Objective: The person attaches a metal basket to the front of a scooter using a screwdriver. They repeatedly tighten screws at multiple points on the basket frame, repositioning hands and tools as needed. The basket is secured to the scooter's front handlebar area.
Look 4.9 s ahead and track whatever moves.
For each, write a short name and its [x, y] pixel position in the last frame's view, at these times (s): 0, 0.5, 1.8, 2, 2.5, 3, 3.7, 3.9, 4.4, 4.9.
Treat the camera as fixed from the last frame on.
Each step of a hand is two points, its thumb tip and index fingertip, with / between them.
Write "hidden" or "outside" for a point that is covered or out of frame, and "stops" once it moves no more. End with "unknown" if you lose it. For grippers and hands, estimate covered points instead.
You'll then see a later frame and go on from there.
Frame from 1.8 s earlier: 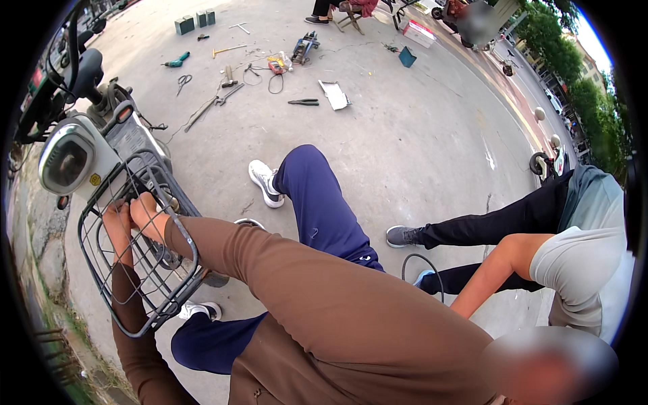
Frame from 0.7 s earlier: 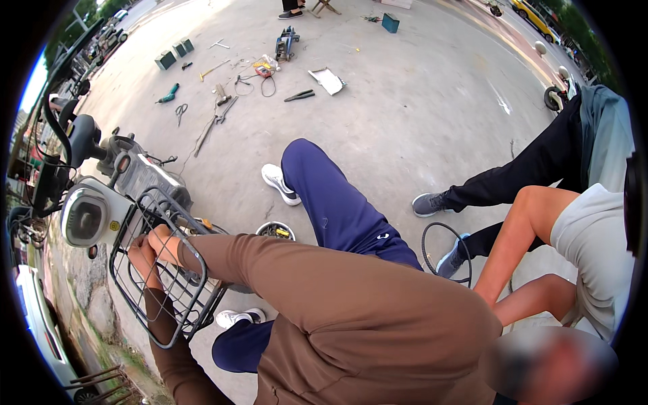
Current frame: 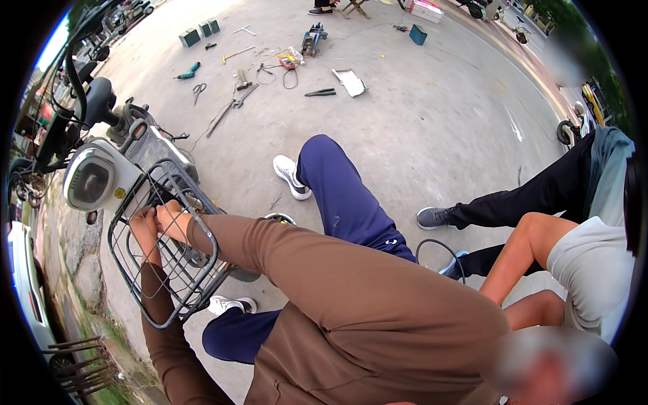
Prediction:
dark wire basket with lid: [168, 241] [176, 240] [185, 236] [185, 236] [184, 236] [184, 234] [183, 234] [181, 239] [176, 242] [184, 234]
right hand: [155, 204]/[151, 210] [161, 199]/[155, 204] [168, 199]/[165, 204] [168, 198]/[166, 202] [166, 200]/[166, 203] [165, 203]/[165, 204] [166, 202]/[162, 206] [163, 204]/[162, 208] [161, 205]/[158, 210] [166, 201]/[164, 206]

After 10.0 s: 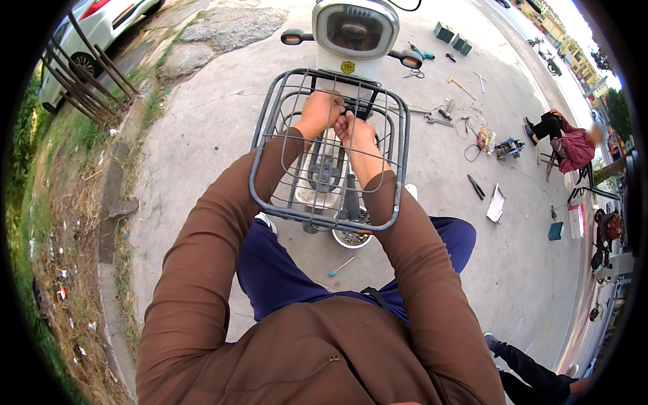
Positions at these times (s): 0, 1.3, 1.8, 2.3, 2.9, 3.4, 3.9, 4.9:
left hand: [341, 109]/[338, 107] [341, 107]/[339, 106] [342, 107]/[340, 107] [341, 108]/[340, 107] [337, 105]/[336, 102] [324, 100]/[327, 95] stops

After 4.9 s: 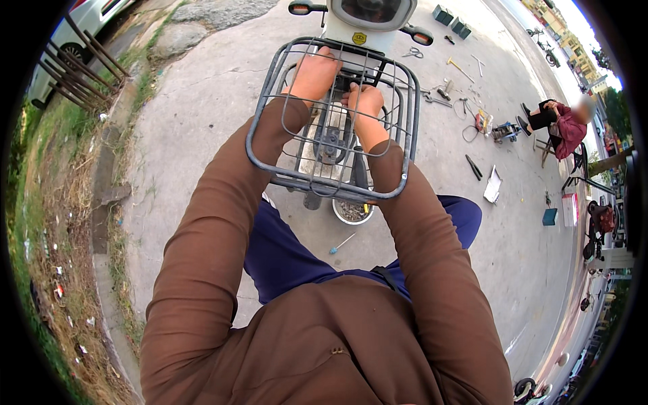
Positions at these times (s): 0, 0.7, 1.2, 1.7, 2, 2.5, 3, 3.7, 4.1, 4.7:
black mounting plate: [346, 86] [356, 87] [351, 88] [353, 87] [344, 92] [343, 211] [341, 252] [226, 142] [239, 110] [249, 89]
small wooden stool: hidden hidden hidden hidden hidden hidden hidden hidden [313, 265] [290, 253]
left hand: [328, 71]/[335, 66] [350, 85]/[355, 78] [347, 79]/[346, 79] [346, 80]/[347, 79] [332, 103]/[333, 90] [335, 197]/[340, 165] [342, 244]/[347, 239] [205, 147]/[210, 142] [226, 106]/[231, 103] [232, 78]/[239, 76]
right hand: [352, 84]/[349, 93] [353, 82]/[349, 89] [349, 85]/[350, 98] [352, 87]/[363, 91] [344, 100]/[351, 98] [342, 190]/[341, 189] [359, 225]/[353, 237] [334, 275]/[330, 276] [338, 285]/[337, 288] [307, 282]/[310, 288]

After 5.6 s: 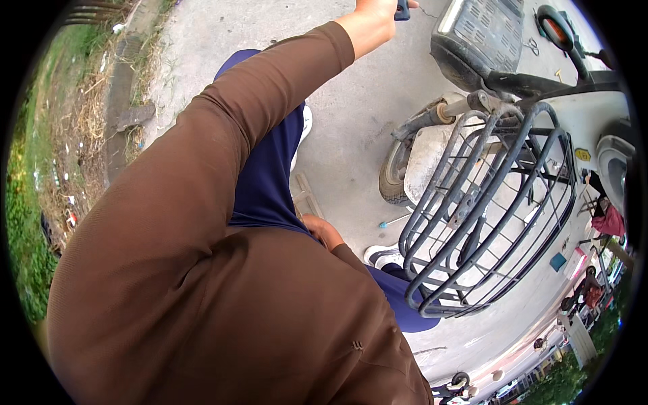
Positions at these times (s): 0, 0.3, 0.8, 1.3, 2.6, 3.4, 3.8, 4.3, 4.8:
dark wire basket with lid: [488, 208] [488, 208] [488, 208] [488, 208] [499, 243] [493, 243] [494, 226] [497, 235] [497, 235]
black mounting plate: [402, 9] [410, 50] [434, 28] [363, 214] [384, 298] [530, 215] [531, 196] [515, 160] [509, 142]
black-handled screwdriver: [473, 239] [473, 239] [473, 239] [473, 239] [473, 239] hidden hidden [489, 222] [493, 251]
small wooden stool: [306, 198] [316, 211] [291, 220] [316, 238] stops
left hand: outside [406, 33]/[412, 35] [439, 11]/[448, 22] [379, 213]/[376, 213] [383, 306]/[384, 299] [538, 235]/[540, 224] [546, 212]/[545, 200] [508, 171]/[508, 160] [510, 144]/[507, 136]
right hand: [289, 221]/[287, 228] [298, 233]/[296, 238] [283, 193]/[283, 199] [413, 216]/[407, 213] [487, 286]/[470, 281] [511, 248]/[510, 232] [467, 209]/[473, 200] [478, 235]/[481, 231] [480, 277]/[487, 262]

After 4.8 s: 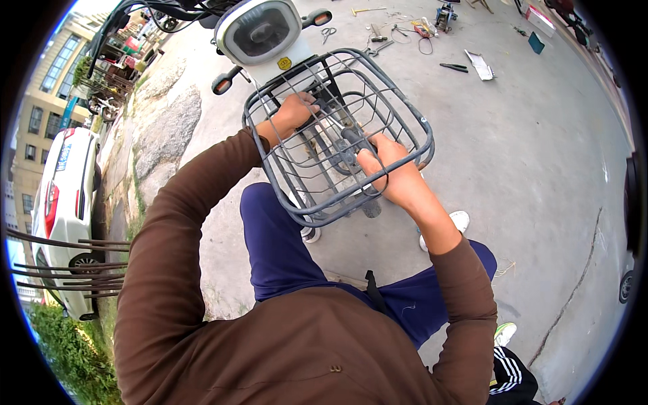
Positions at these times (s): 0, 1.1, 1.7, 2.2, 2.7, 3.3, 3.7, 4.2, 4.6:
black-handled screwdriver: [353, 138] [350, 135] [360, 135] [359, 130] [361, 129] stops
right hand: [361, 153]/[369, 142] [363, 152]/[363, 138] [370, 150]/[372, 135] [366, 146]/[368, 133] [367, 144]/[367, 131] [370, 138]/[376, 133] [386, 121]/[371, 134] [377, 121]/[373, 130] [369, 142]/[377, 126]

